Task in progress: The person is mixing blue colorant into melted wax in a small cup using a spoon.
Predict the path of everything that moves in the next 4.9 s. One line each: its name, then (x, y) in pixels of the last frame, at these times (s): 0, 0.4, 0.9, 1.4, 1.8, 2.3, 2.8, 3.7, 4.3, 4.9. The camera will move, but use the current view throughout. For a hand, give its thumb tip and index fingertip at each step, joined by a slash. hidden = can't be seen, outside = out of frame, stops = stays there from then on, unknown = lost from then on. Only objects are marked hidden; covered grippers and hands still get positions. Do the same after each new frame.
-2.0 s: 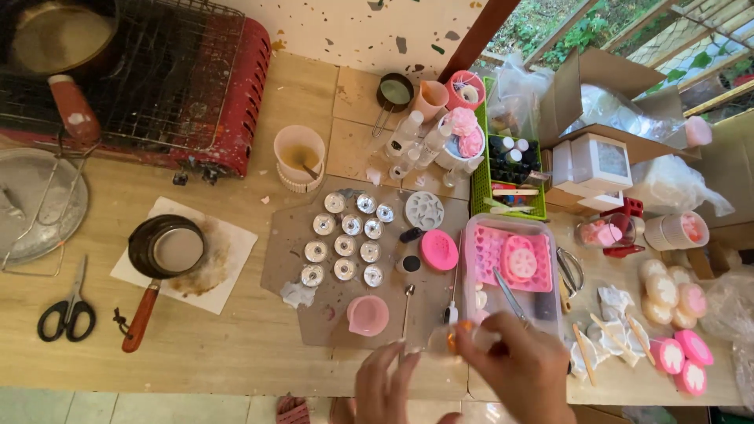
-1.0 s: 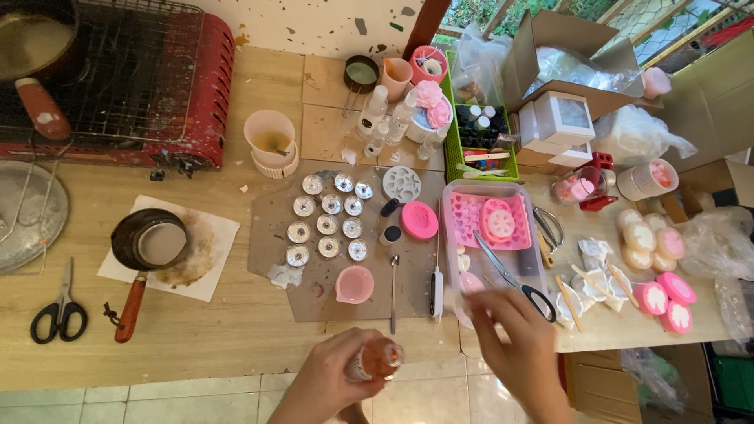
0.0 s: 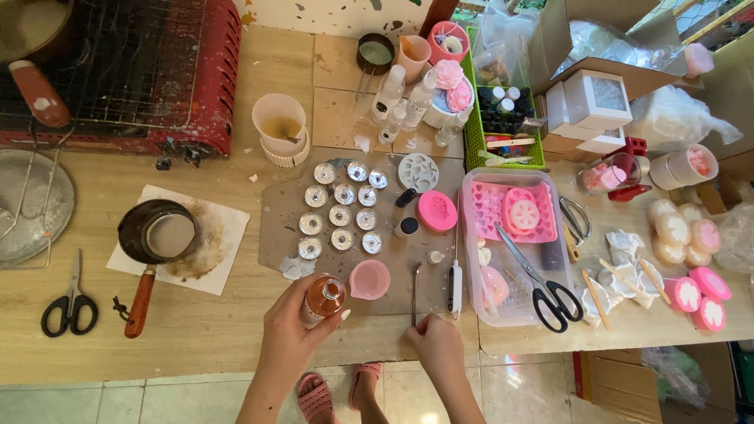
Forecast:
amber liquid bottle: (322, 300) (320, 284) (335, 285) (342, 284) stops
long metal spoon: (415, 294) (441, 300) (455, 299) (417, 280) stops
left hand: (343, 312)/(324, 277) (336, 302)/(319, 264) (341, 303)/(330, 264) (337, 307)/(335, 265) (336, 307)/(335, 266) (336, 307)/(336, 266) (338, 305)/(336, 263) stops
right hand: (412, 328)/(422, 332) (456, 313)/(459, 309) (481, 298)/(465, 297) (457, 280)/(443, 278) (452, 283)/(438, 280) (451, 282)/(437, 281) (447, 288)/(435, 283) (456, 281)/(445, 277) (452, 277)/(439, 276) (446, 289)/(436, 285)

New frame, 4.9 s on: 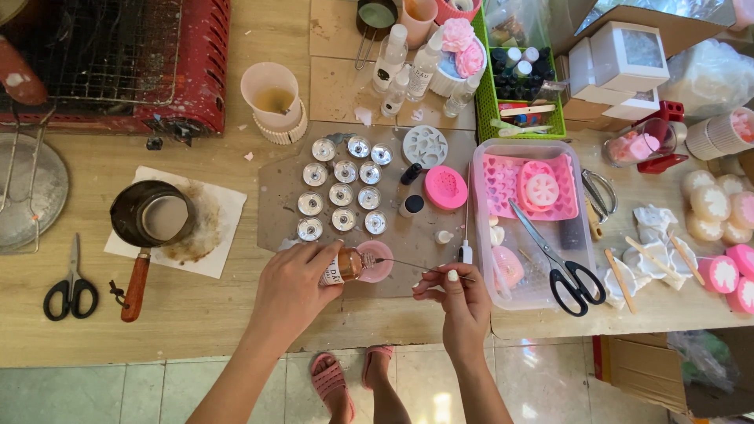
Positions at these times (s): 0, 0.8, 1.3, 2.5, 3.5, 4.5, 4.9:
amber liquid bottle: (342, 266) (347, 266) (346, 266) (338, 265) (330, 308) (344, 298) (356, 153)
white nozzle cap: (444, 236) (444, 236) (444, 236) (444, 236) (439, 239) (373, 292) (377, 134)
long metal spoon: (418, 266) (426, 264) (424, 264) (403, 279) (389, 266) stops
left hand: (338, 290)/(337, 243) (341, 290)/(341, 243) (338, 292)/(341, 245) (346, 286)/(337, 240) (352, 325)/(325, 290) (354, 320)/(335, 278) (371, 171)/(348, 135)
right hand: (453, 274)/(442, 270) (465, 265)/(452, 263) (464, 262)/(450, 261) (423, 299)/(420, 294) (445, 238)/(451, 233) (373, 304)/(386, 283) (377, 148)/(385, 130)

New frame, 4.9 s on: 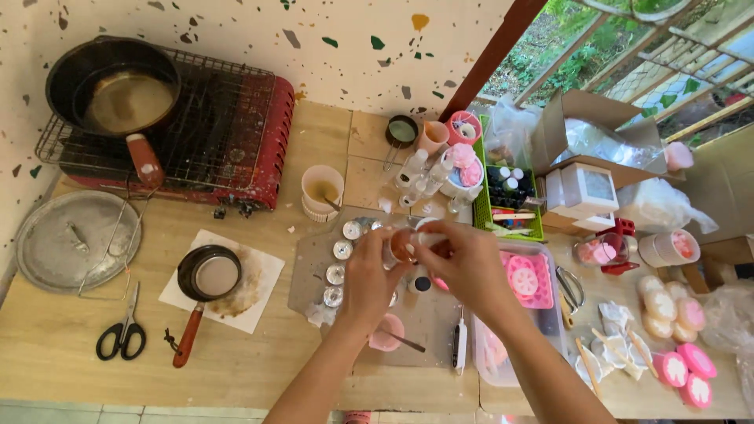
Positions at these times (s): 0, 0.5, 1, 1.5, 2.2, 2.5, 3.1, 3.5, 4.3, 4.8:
amber liquid bottle: (398, 246) (379, 158) stops
white nozzle cap: (424, 239) (390, 141) stops
long metal spoon: (403, 340) (403, 340) (403, 340) (403, 340) (403, 340) (403, 340) (403, 340) (403, 340) (423, 357) (424, 364)
small clear bottle: (418, 286) (418, 286) (419, 291) (410, 373) (386, 412) (366, 412) (360, 408) (356, 406) (360, 350) (361, 344)
wide black screw cap: (422, 284) (422, 284) (425, 288) (435, 371) (430, 403) (436, 330) stops
left hand: (408, 260)/(393, 231) (330, 300)/(327, 299) (359, 325)/(355, 316) (411, 380)/(412, 354) (379, 407)/(393, 403) (357, 414)/(368, 394) (348, 413)/(361, 393) (346, 408)/(357, 390) (369, 370)/(364, 339) (372, 362)/(365, 334)
right hand: (417, 245)/(422, 231) (385, 149)/(394, 138) (421, 290)/(431, 281) (437, 377)/(438, 366) (436, 411)/(431, 386) (424, 344)/(437, 315) (382, 349)/(395, 325) (387, 363)/(412, 317) (448, 397)/(445, 384) (450, 401)/(445, 392)

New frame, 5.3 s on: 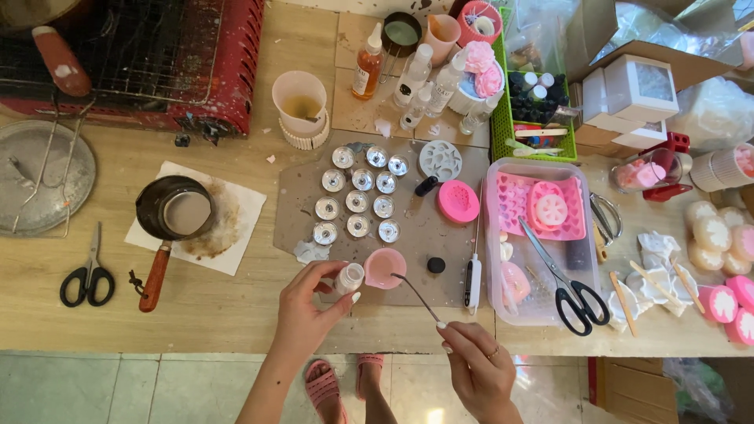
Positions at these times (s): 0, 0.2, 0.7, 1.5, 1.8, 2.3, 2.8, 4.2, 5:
long metal spoon: (418, 298) (434, 292) (448, 279) (435, 283) (433, 282) (434, 280) (438, 280) (395, 259) (399, 248)
small clear bottle: (349, 279) (352, 271) (368, 263) (383, 270) (385, 271) (384, 270) (379, 267) (366, 302) (366, 303)
left hand: (353, 292)/(346, 262) (352, 287)/(346, 259) (359, 280)/(361, 249) (371, 287)/(382, 255) (372, 287)/(383, 256) (369, 286)/(381, 255) (365, 284)/(374, 255) (372, 318)/(365, 290) (372, 321)/(366, 292)
right hand: (448, 333)/(444, 322) (474, 317)/(467, 306) (501, 291)/(483, 285) (469, 287)/(456, 283) (464, 286)/(450, 282) (471, 283)/(455, 279) (482, 283)/(465, 280) (403, 275)/(396, 265) (444, 272)/(444, 243)

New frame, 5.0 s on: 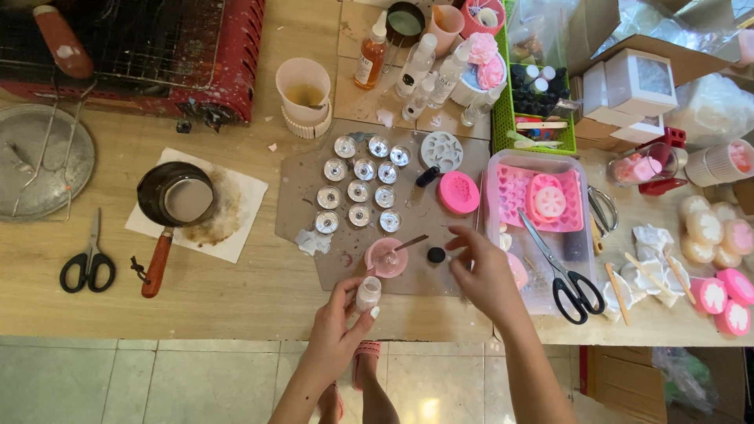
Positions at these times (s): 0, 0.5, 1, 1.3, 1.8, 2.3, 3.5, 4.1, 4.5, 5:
small clear bottle: (368, 294) (374, 308) (391, 336) (445, 316) (527, 192) (558, 69) (535, 73) stops
wide black screw cap: (436, 254) (409, 302) (412, 328) (457, 314) (552, 187) (584, 69) (525, 82) stops
black colorant dropper bottle: (428, 177) (428, 177) (428, 177) (428, 177) (428, 177) (428, 177) (443, 170) (403, 297) (384, 308) (384, 315)
small black dropper cap: hidden hidden hidden hidden hidden hidden (469, 166) (427, 287) (418, 310) (408, 316)
left hand: (372, 312)/(366, 283) (377, 325)/(372, 294) (397, 354)/(392, 319) (434, 325)/(437, 305) (515, 218)/(521, 187) (516, 149)/(507, 107) (325, 235)/(315, 226) (407, 316)/(400, 284) (381, 316)/(379, 293) (385, 334)/(383, 305)
right hand: (445, 264)/(444, 236) (420, 316)/(412, 288) (417, 343)/(408, 309) (458, 301)/(456, 316) (555, 185)/(536, 199) (562, 79)/(566, 80) (481, 165)/(466, 167) (432, 262)/(426, 303) (426, 319)/(424, 292) (418, 308)/(405, 324)

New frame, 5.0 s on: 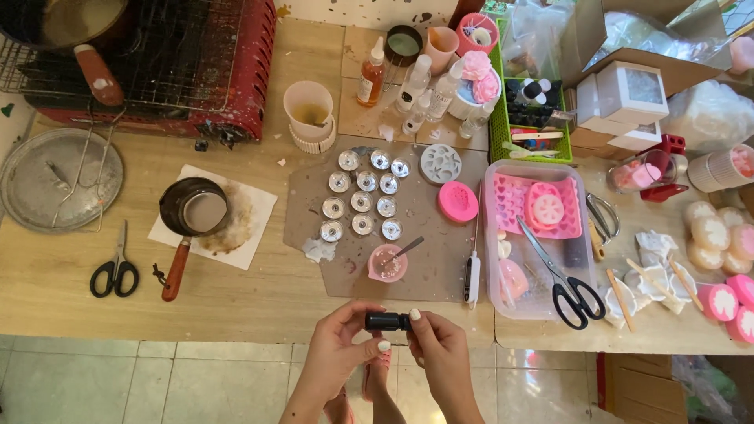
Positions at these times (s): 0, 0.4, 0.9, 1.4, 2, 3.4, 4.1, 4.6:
black colorant dropper bottle: (384, 320) (355, 272) (374, 257) (375, 260) (372, 262) (433, 263) (571, 86) hidden
small black dropper cap: (408, 322) (434, 299) (435, 303) (436, 302) (434, 302) (458, 263) hidden hidden
left hand: (383, 338)/(382, 310) (365, 279)/(366, 275) (386, 265)/(381, 256) (389, 268)/(384, 255) (384, 270)/(379, 260) (439, 265)/(435, 247) (329, 230)/(411, 212) (144, 340)/(174, 313)
right hand: (417, 314)/(404, 330) (439, 305)/(432, 294) (442, 309)/(434, 298) (443, 309)/(436, 298) (442, 308)/(434, 297) (472, 258)/(468, 273) (561, 89)/(567, 82) (486, 279)/(484, 273)

